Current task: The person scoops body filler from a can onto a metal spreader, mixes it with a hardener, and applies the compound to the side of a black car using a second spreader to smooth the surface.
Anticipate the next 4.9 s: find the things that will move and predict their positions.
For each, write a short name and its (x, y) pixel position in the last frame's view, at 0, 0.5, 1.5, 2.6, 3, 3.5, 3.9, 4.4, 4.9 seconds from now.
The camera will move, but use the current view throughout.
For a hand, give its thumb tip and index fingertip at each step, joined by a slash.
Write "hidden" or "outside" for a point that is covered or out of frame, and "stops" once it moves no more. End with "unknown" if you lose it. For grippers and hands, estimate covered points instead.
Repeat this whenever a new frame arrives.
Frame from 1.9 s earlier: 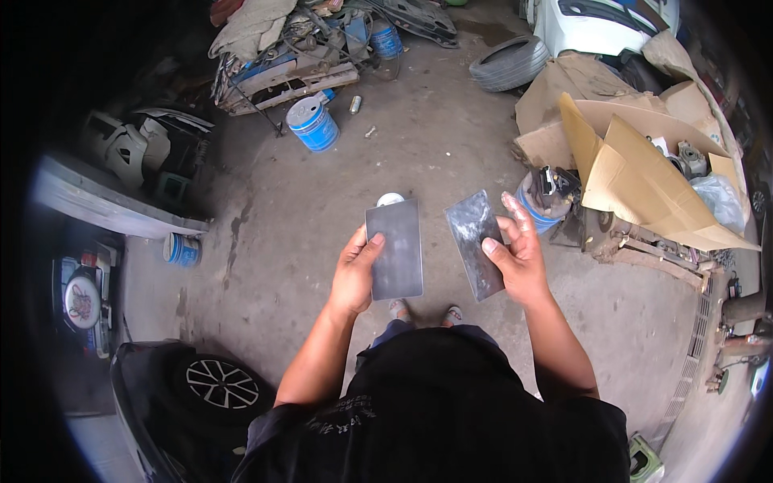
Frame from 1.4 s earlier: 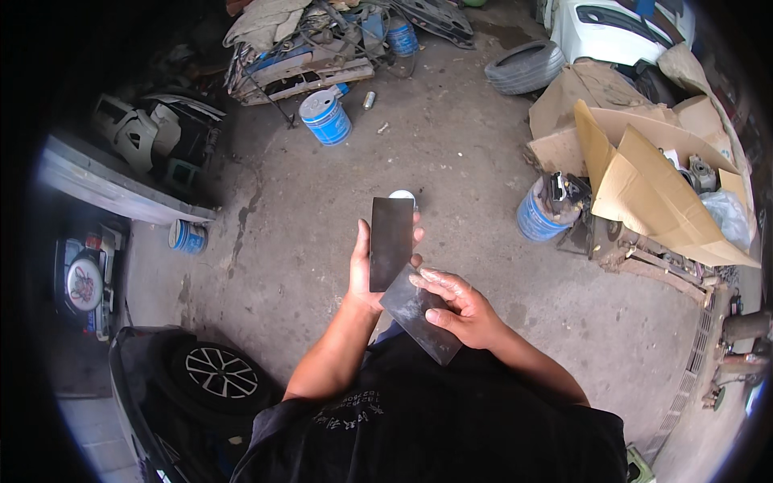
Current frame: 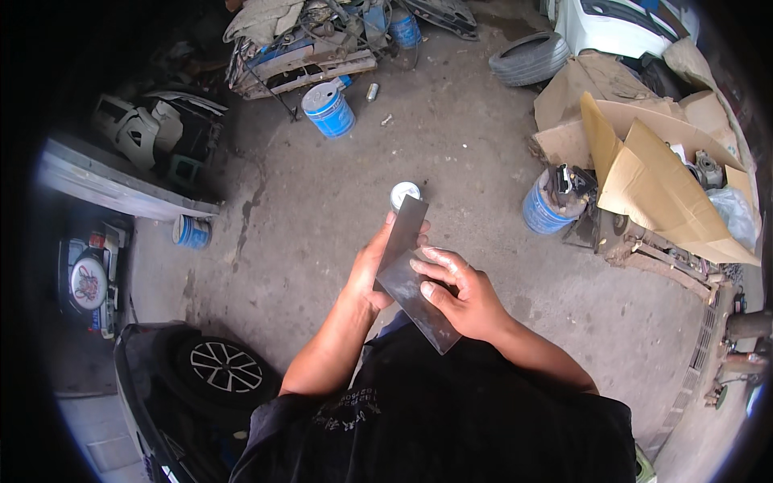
rectangular metal spreader: (403, 239) (411, 261) (390, 246) (380, 254) (384, 252) (370, 287) (392, 302) (397, 310) (401, 290)
smudged dark metal spreader: (422, 302) (451, 224) (435, 268) (437, 278) (455, 288) (467, 260) (451, 287) (454, 271) (419, 241)
left hand: (389, 213)/(420, 219) (409, 226)/(430, 230) (386, 242)/(383, 208) (368, 243)/(353, 222) (380, 247)/(362, 220) (359, 232)/(371, 265) (424, 247)/(424, 246) (415, 259)/(414, 271) (397, 232)/(400, 248)
right hand: (429, 286)/(429, 246) (462, 207)/(471, 175) (441, 265)/(443, 229) (454, 291)/(440, 271) (465, 279)/(470, 237) (476, 262)/(480, 219) (457, 287)/(448, 250) (465, 270)/(471, 231) (428, 240)/(433, 210)

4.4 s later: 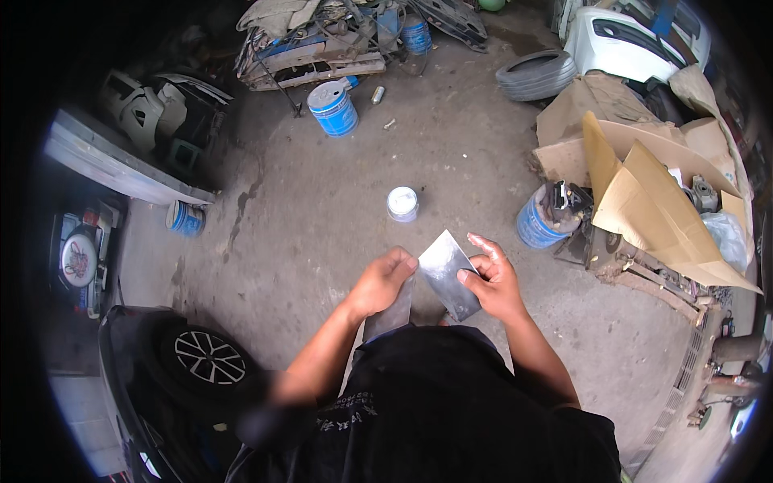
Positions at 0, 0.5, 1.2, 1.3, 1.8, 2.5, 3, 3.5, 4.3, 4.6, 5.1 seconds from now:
rectangular metal spreader: (391, 309) (397, 291) (352, 214) (342, 221) (388, 346) (386, 299) (386, 228) (367, 244) (375, 259) (375, 261) (378, 252)
smudged dark metal spreader: (451, 275) (418, 243) (344, 182) (336, 191) (390, 317) (379, 282) (371, 209) (355, 228) (362, 244) (364, 244) (368, 236)
white hardener tube: (403, 200) (403, 200) (403, 200) (403, 200) (403, 200) (403, 200) (403, 200) (403, 200) (402, 190) (442, 201) (430, 206)
left hand: (413, 261)/(411, 272) (397, 233)/(398, 249) (335, 186)/(334, 197) (325, 193)/(325, 206) (387, 312)/(388, 319) (363, 293)/(370, 291) (361, 215)/(367, 216) (346, 237)/(353, 238) (353, 250)/(359, 255) (354, 250)/(352, 252) (361, 241)/(356, 241)
right hand: (462, 275)/(470, 237) (427, 243)/(434, 214) (367, 214)/(367, 196) (376, 225)/(374, 209) (474, 273)/(476, 269) (475, 225)/(463, 222) (443, 207)/(435, 203) (430, 189)/(426, 183) (408, 195)/(402, 181) (448, 207)/(447, 193) (418, 192)/(416, 186)

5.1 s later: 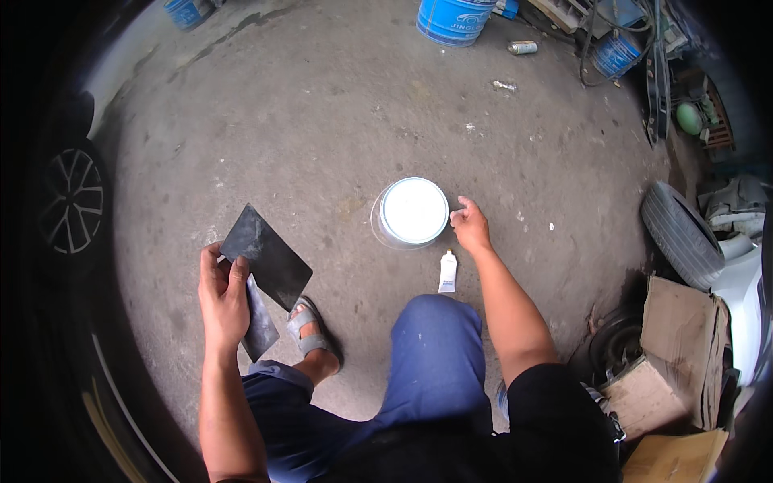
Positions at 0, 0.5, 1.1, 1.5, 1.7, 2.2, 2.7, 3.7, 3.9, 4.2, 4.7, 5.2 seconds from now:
rectangular metal spreader: (255, 318) (266, 315) (273, 308) (280, 315) (288, 312) (259, 322) (252, 315) (272, 294) (300, 310) (350, 275) (378, 268) (389, 314)
smudged dark metal spreader: (266, 256) (282, 253) (306, 263) (321, 265) (334, 263) (291, 268) (286, 260) (439, 250) (465, 222) (434, 215) (430, 223) (399, 243)
round white can lid: (414, 210) (417, 208) (507, 260) (491, 291) stops
left hand: (240, 257)/(234, 245) (242, 247)/(249, 253) (254, 235)/(259, 255) (272, 240)/(275, 261) (290, 239)/(290, 257) (244, 252)/(249, 269) (237, 247)/(245, 260) (277, 243)/(284, 267) (314, 251)/(309, 266) (361, 233)/(361, 231) (381, 229)/(372, 215) (384, 276)/(369, 264)
right hand: (453, 216)/(459, 202) (452, 211)/(465, 191) (506, 279)/(513, 257) (475, 253)/(479, 230) (368, 253)/(380, 198) (318, 220)/(325, 187) (327, 225)/(328, 195) (459, 251)/(456, 218) (477, 224)/(475, 198) (444, 216)/(445, 196) (442, 226)/(441, 206) (408, 251)/(401, 237)

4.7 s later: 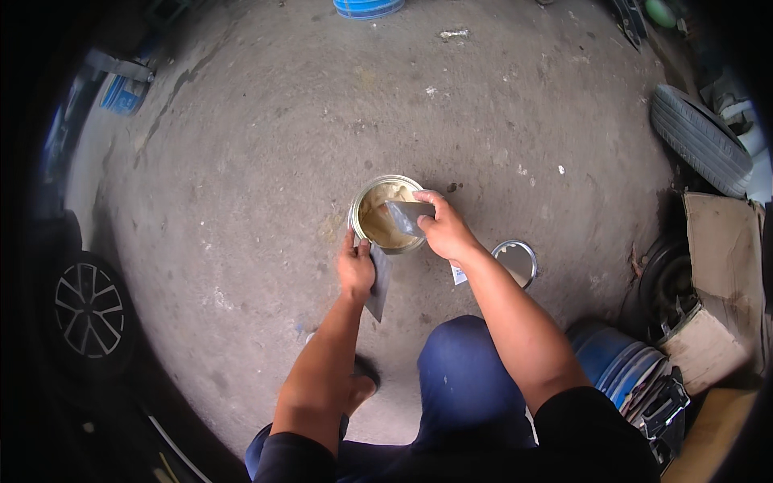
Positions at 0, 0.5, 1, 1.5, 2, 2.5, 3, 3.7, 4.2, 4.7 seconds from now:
rectangular metal spreader: (378, 281) (403, 326) (404, 328) (403, 327) (402, 324) (371, 301) (350, 316) (325, 324) (263, 426) (226, 424)
smudged dark metal spreader: (409, 219) (389, 249) (387, 252) (385, 252) (386, 262) (412, 233) (445, 229) (435, 367) (220, 469) (288, 453)
left hand: (365, 239)/(354, 226) (385, 289)/(368, 279) (388, 289)/(372, 280) (388, 289)/(371, 281) (385, 286)/(372, 277) (360, 255)/(362, 253) (349, 292)/(352, 289) (301, 336)/(298, 280) (227, 418)/(191, 364) (213, 437)/(192, 382)
right hand: (424, 218)/(417, 195) (401, 254)/(390, 241) (397, 258)/(387, 247) (390, 259)/(378, 244) (395, 260)/(377, 253) (427, 230)/(418, 206) (466, 233)/(450, 203) (549, 373)/(677, 365) unknown

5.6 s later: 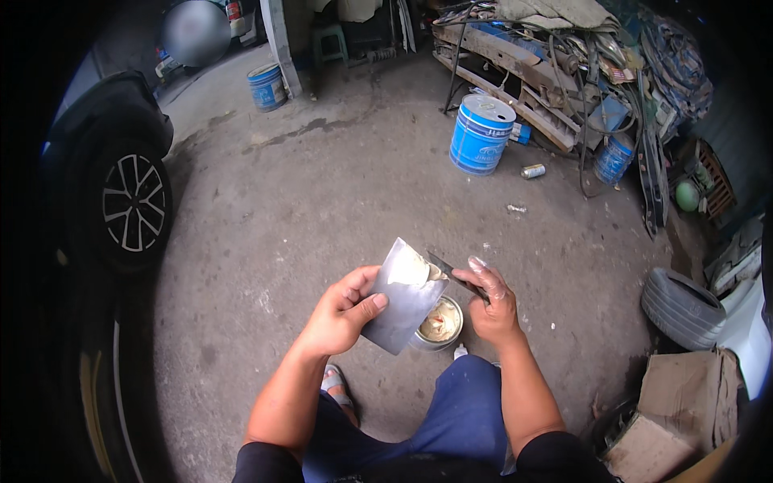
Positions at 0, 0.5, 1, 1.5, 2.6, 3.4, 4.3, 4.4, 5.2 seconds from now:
rectangular metal spreader: (402, 296) (402, 289) (395, 272) (402, 293) (399, 305) (356, 327) (381, 267) (379, 267) (367, 259)
smudged dark metal spreader: (457, 277) (443, 305) (447, 296) (443, 282) (434, 278) (402, 303) (418, 286) (418, 286) (410, 286)
left hand: (384, 297)/(391, 272) (392, 289)/(391, 265) (382, 289)/(381, 253) (401, 303)/(414, 273) (386, 302)/(397, 272) (353, 297)/(387, 293) (372, 282)/(364, 264) (371, 282)/(363, 264) (362, 274)/(354, 257)
right hand: (474, 293)/(470, 259) (452, 300)/(455, 261) (465, 298)/(478, 258) (461, 276)/(469, 235) (467, 310)/(456, 296) (414, 296)/(418, 244) (423, 302)/(439, 260) (421, 303)/(437, 260) (419, 305)/(430, 257)

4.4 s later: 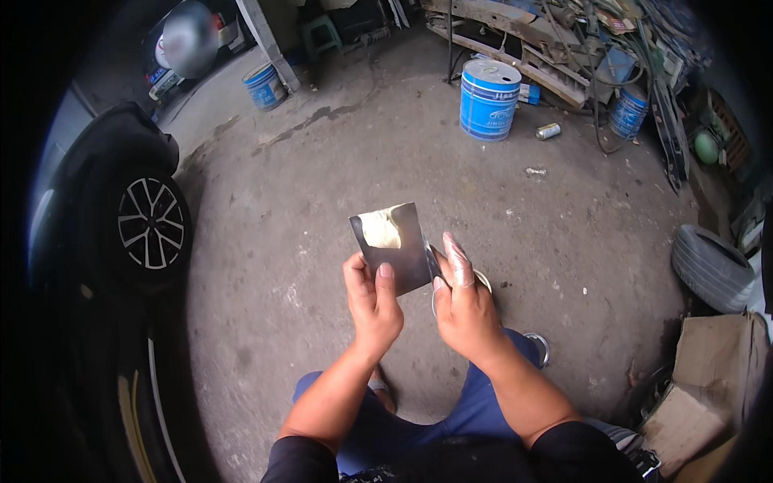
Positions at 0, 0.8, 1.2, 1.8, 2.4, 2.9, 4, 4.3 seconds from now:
rectangular metal spreader: (391, 250) (378, 243) (350, 236) (412, 262) (383, 242) (407, 264) (369, 288) (377, 293)
smudged dark metal spreader: (432, 266) (424, 267) (453, 257) (456, 279) (448, 275) (456, 257) (481, 259) (427, 278)
left hand: (384, 266)/(374, 249) (374, 259)/(364, 243) (343, 245)/(335, 232) (401, 264)/(399, 251) (381, 265)/(369, 227) (405, 279)/(417, 252) (359, 281)/(383, 267) (366, 291)/(404, 282)
right hand: (439, 282)/(450, 235) (437, 285)/(440, 234) (474, 262)/(494, 215) (454, 265)/(449, 231) (465, 276)/(474, 229) (480, 258)/(486, 203) (499, 262)/(510, 217) (434, 265)/(436, 222)

